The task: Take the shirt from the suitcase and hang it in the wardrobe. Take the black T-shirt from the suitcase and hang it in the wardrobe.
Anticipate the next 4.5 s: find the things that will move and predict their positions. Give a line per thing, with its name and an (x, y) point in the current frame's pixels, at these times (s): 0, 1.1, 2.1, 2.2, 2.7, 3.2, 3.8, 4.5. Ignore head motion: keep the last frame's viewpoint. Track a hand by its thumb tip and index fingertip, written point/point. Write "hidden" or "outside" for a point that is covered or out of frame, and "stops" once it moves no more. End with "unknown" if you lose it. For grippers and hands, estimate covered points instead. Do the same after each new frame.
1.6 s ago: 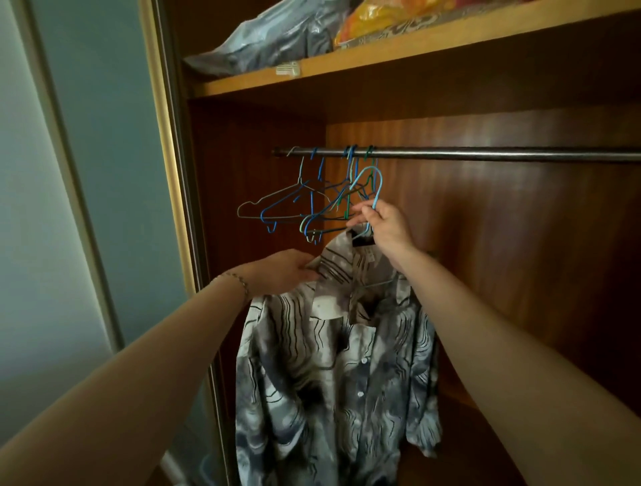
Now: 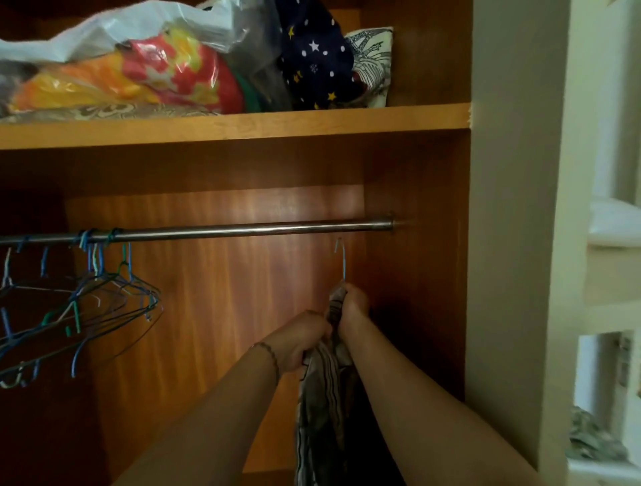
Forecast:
grey patterned shirt: (335, 411) (348, 450) (341, 429) (341, 429) (341, 429) hidden hidden hidden
light blue wire hanger: (344, 281) (338, 265) (324, 283) hidden hidden hidden hidden hidden
left hand: (322, 343)/(334, 340) (344, 333)/(356, 331) outside outside unknown
right hand: (342, 288)/(339, 289) (338, 283)/(338, 270) outside outside unknown

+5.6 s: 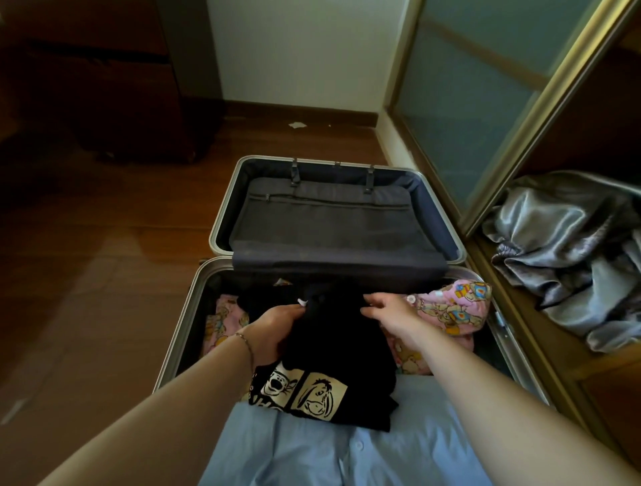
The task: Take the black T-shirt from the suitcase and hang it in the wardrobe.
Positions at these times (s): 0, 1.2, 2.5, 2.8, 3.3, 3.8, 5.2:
black printed T-shirt: (330, 361) (336, 334) (475, 43) (453, 172) (385, 338) (366, 336) hidden
left hand: (310, 311)/(321, 319) (316, 257)/(316, 256) outside (285, 2)/(284, 23) (257, 259)/(275, 253) (299, 292)/(283, 288) (261, 26)/(287, 27)
right hand: (360, 311)/(359, 298) (390, 275)/(389, 269) outside (579, 43)/(575, 49) (430, 290)/(435, 268) (412, 317)/(398, 302) (573, 94)/(573, 81)

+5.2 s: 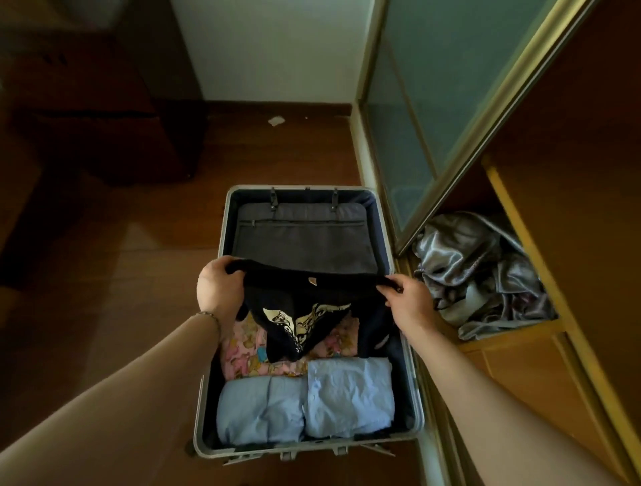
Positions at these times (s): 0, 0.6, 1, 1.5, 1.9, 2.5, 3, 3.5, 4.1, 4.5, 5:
black printed T-shirt: (306, 311) (344, 183) outside hidden hidden hidden hidden hidden hidden hidden hidden
left hand: (236, 273)/(248, 262) outside unknown
right hand: (379, 284)/(377, 280) (552, 57)/(547, 61) unknown

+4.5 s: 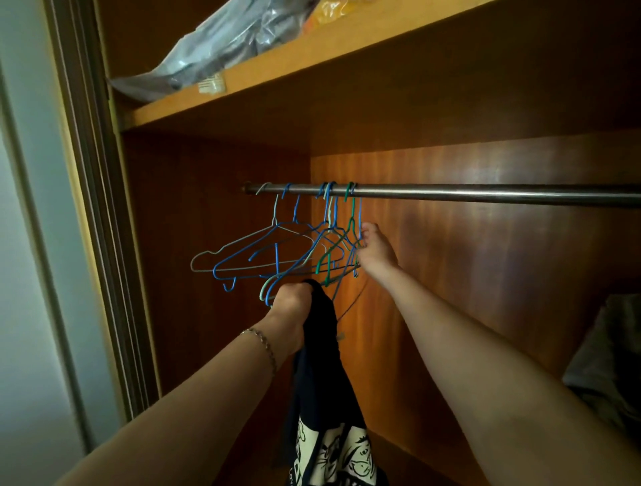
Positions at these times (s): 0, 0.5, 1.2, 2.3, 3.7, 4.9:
black printed T-shirt: (329, 411) (329, 411) outside outside outside outside
dark blue wire hanger: (361, 236) (385, 227) (391, 323) outside outside outside
left hand: (313, 289)/(325, 296) (316, 293)/(326, 300) (297, 337)/(310, 343) outside outside outside
right hand: (359, 252)/(358, 228) (379, 229)/(385, 225) (387, 314)/(395, 309) (97, 433)/(102, 457) outside outside

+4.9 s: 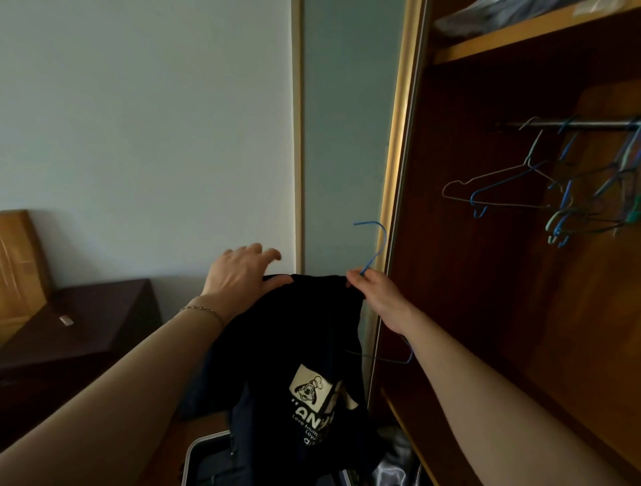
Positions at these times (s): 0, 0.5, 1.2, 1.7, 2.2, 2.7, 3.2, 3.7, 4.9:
black printed T-shirt: (295, 381) (287, 380) (281, 371) (277, 379) (298, 384) (299, 385) (296, 378) (287, 379) (305, 368)
dark blue wire hanger: (362, 275) (327, 270) (315, 236) (326, 249) (292, 258) (283, 270) (274, 253) (288, 259) (311, 234)
left hand: (292, 274)/(275, 263) (313, 272)/(314, 260) (302, 245)/(300, 248) (313, 258)/(309, 261) (281, 267)/(277, 270) (271, 274)/(266, 278) (264, 264)/(265, 268) (275, 267)/(274, 270) (238, 262)/(237, 278)
right hand: (350, 270)/(347, 281) (346, 258)/(332, 288) (321, 319)/(318, 327) (313, 360)/(307, 365) (367, 327)/(356, 322) (384, 306)/(381, 311) (344, 279)/(361, 281) (358, 297)/(367, 289) (357, 251)/(360, 250)

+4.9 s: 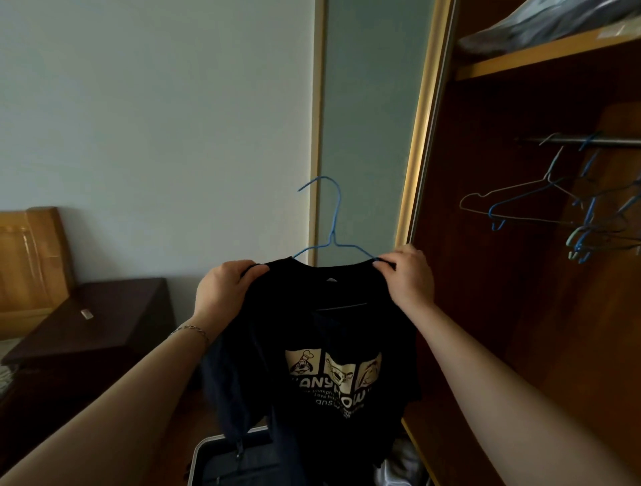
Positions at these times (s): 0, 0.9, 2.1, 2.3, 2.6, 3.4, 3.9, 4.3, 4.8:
black printed T-shirt: (322, 371) (337, 376) (540, 464) (613, 461) outside outside outside outside outside
dark blue wire hanger: (333, 240) (368, 240) outside outside outside outside outside outside outside
left hand: (262, 264)/(261, 280) (301, 258)/(307, 267) (548, 334)/(558, 346) (617, 332)/outside outside outside outside outside outside
right hand: (376, 259)/(378, 257) (385, 255)/(381, 262) outside outside outside outside outside outside outside

